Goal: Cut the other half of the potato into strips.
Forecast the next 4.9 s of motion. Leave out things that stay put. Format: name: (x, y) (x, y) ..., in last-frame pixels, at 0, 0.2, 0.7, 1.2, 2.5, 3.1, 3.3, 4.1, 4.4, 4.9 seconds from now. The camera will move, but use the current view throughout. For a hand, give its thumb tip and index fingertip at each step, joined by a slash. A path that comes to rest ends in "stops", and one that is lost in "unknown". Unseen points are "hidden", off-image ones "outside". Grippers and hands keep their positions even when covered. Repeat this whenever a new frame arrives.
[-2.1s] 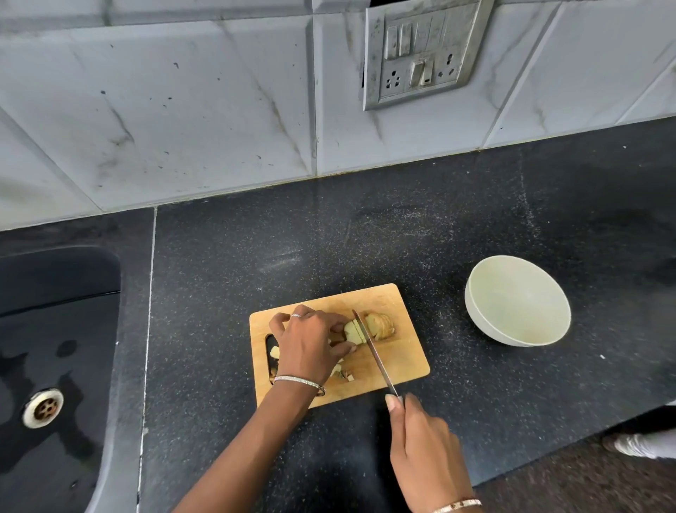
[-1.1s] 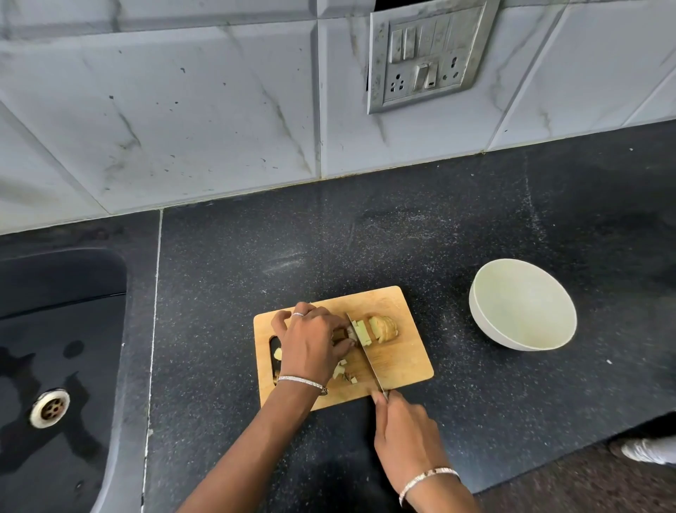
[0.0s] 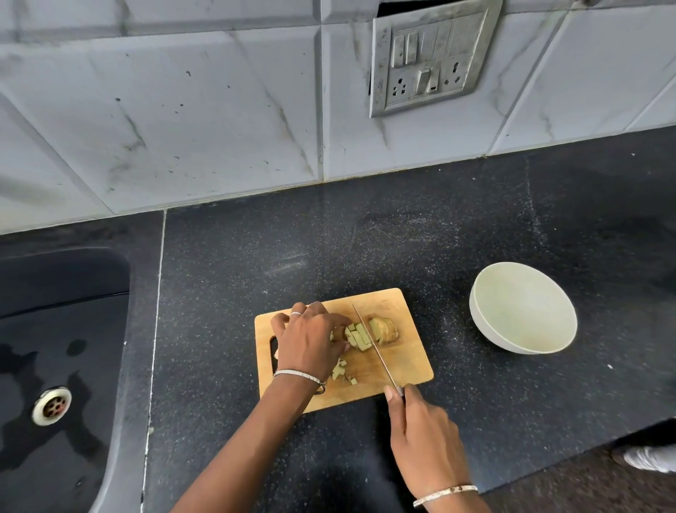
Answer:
kitchen knife: (387, 368) (390, 370) (389, 372) (388, 374) (392, 386) (437, 365) (426, 368) (404, 369) (391, 369) (385, 366)
chopped potato pieces: (358, 336) (359, 339) (359, 339) (359, 340) (291, 359) stops
left hand: (351, 337)/(351, 314) (350, 337)/(343, 324) (334, 322)/(343, 322) (351, 334)/(351, 321) (331, 307)/(350, 297) (391, 338)/(379, 316) (389, 339)/(375, 317) (370, 345)/(359, 314) (371, 339)/(362, 315) (369, 337)/(362, 317)
right hand: (391, 388)/(394, 404) (396, 389)/(395, 400) (394, 390)/(400, 411) (393, 392)/(399, 414) (400, 414)/(409, 432) (439, 398)/(437, 416) (434, 401)/(428, 417) (411, 396)/(421, 420) (400, 390)/(401, 414) (386, 381)/(385, 390)

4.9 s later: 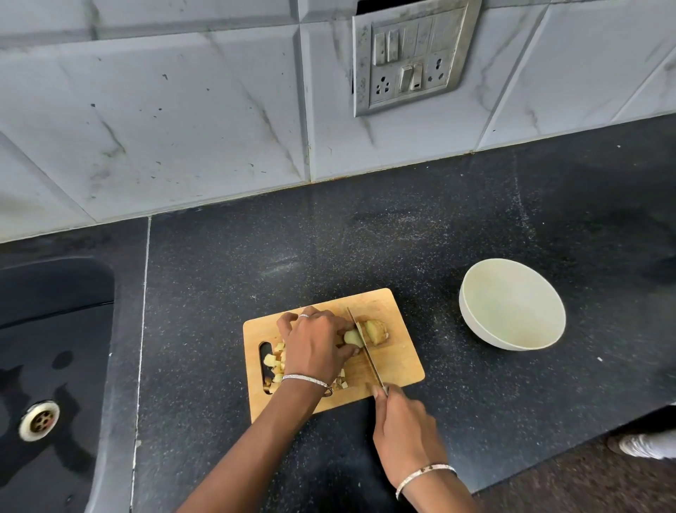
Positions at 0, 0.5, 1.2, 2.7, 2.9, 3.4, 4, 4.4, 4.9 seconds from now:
kitchen knife: (375, 368) (372, 365) (371, 369) (367, 369) (365, 366) (371, 383) (384, 367) (368, 379) (373, 377)
left hand: (358, 340)/(352, 319) (359, 340)/(352, 319) (357, 340)/(344, 320) (348, 336)/(340, 325) (347, 336)/(341, 329) (339, 329)/(336, 323) (336, 333)/(330, 329) (334, 328)/(333, 327) (319, 317)/(322, 313)
right hand: (376, 383)/(376, 392) (375, 377)/(376, 399) (379, 387)/(380, 403) (371, 387)/(370, 396) (367, 381)/(369, 397) (376, 399)/(385, 413) (388, 382)/(392, 385) (374, 399)/(378, 417) (384, 396)/(390, 417)

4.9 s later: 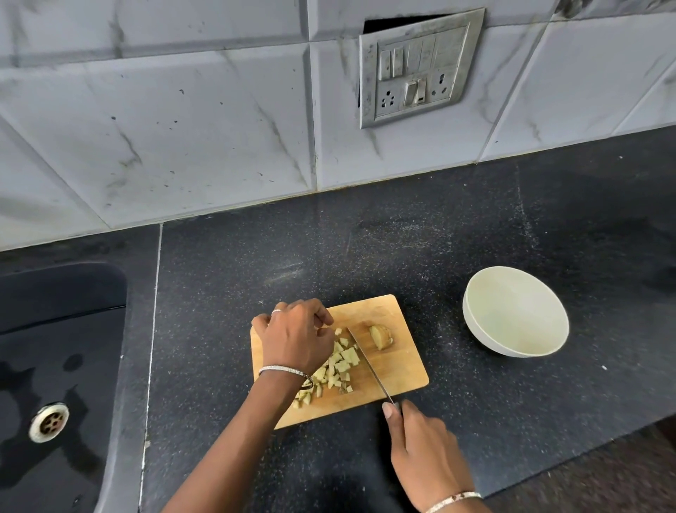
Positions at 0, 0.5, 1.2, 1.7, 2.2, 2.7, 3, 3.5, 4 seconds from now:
kitchen knife: (378, 381) (375, 377) (421, 364) (408, 368) (410, 367) (410, 369) (406, 370) (403, 373) (394, 371)
left hand: (326, 321)/(328, 318) (345, 327)/(345, 312) (390, 340)/(377, 321) (389, 340)/(376, 321) (388, 342)/(373, 326) (388, 342)/(374, 325) (387, 342)/(373, 325) (383, 344)/(368, 326) (372, 346)/(361, 319)
right hand: (389, 400)/(395, 421) (387, 400)/(386, 432) (430, 391)/(420, 416) (420, 391)/(416, 429) (425, 388)/(421, 422) (422, 389)/(419, 424) (420, 392)/(418, 427) (416, 394)/(415, 428) (406, 394)/(404, 419)

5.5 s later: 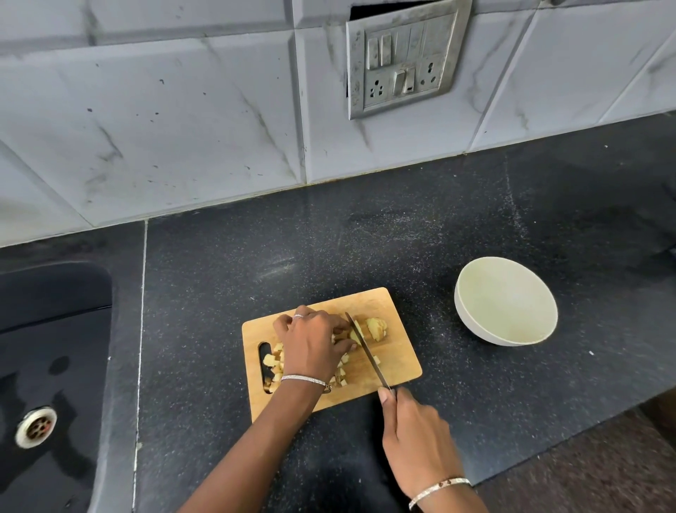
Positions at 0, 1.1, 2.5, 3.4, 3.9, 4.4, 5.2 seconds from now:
kitchen knife: (375, 367) (388, 369) (425, 367) (400, 365) (396, 361) (389, 361) (380, 358)
left hand: (356, 335)/(347, 320) (348, 331)/(342, 326) (381, 332)/(378, 313) (378, 335)/(367, 322) (371, 338)/(358, 311) (371, 337)/(357, 319) (365, 335)/(355, 321)
right hand: (384, 388)/(388, 408) (395, 393)/(402, 413) (436, 393)/(436, 427) (412, 386)/(410, 422) (408, 383)/(408, 407) (401, 383)/(405, 402) (386, 372)/(388, 387)

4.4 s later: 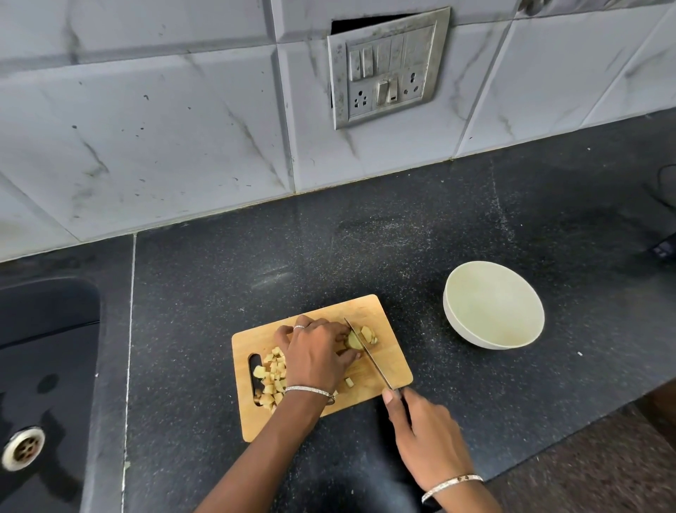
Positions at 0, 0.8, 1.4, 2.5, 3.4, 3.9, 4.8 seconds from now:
kitchen knife: (378, 369) (370, 366) (372, 371) (384, 364) (398, 376) (374, 380) (409, 364)
left hand: (361, 345)/(346, 327) (355, 343)/(345, 329) (351, 343)/(343, 332) (332, 332)/(339, 324) (333, 316)/(350, 304) (350, 329)/(341, 320) (376, 332)/(365, 319)
right hand: (390, 390)/(396, 409) (376, 380)/(379, 395) (385, 392)/(392, 415) (391, 384)/(397, 392) (410, 401)/(425, 427) (387, 403)/(392, 445) (422, 391)/(419, 431)

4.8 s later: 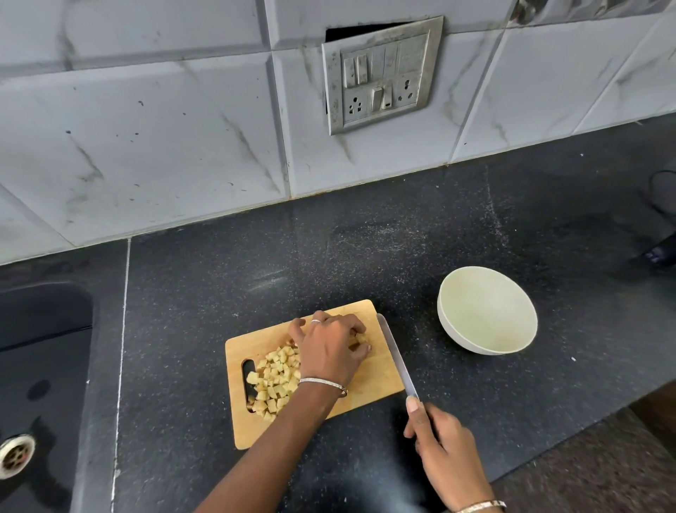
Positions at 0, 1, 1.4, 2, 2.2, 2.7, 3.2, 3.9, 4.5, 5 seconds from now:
kitchen knife: (402, 370) (379, 370) (385, 370) (377, 371) (375, 372) (373, 372) (369, 375) (380, 369) (387, 374) (376, 373)
left hand: (370, 337)/(359, 324) (354, 342)/(347, 328) (357, 341)/(354, 330) (350, 341)/(344, 329) (350, 340)/(346, 331) (350, 340)/(347, 333) (342, 340)/(341, 337) (323, 327)/(333, 316) (363, 337)/(358, 329) (348, 339)/(348, 335)
right hand: (415, 397)/(412, 437) (391, 390)/(393, 423) (396, 387)/(395, 423) (389, 394)/(391, 419) (387, 395)/(392, 418) (381, 393)/(389, 419) (373, 395)/(381, 393) (390, 395)/(396, 413) (395, 395)/(405, 423) (386, 394)/(394, 414)

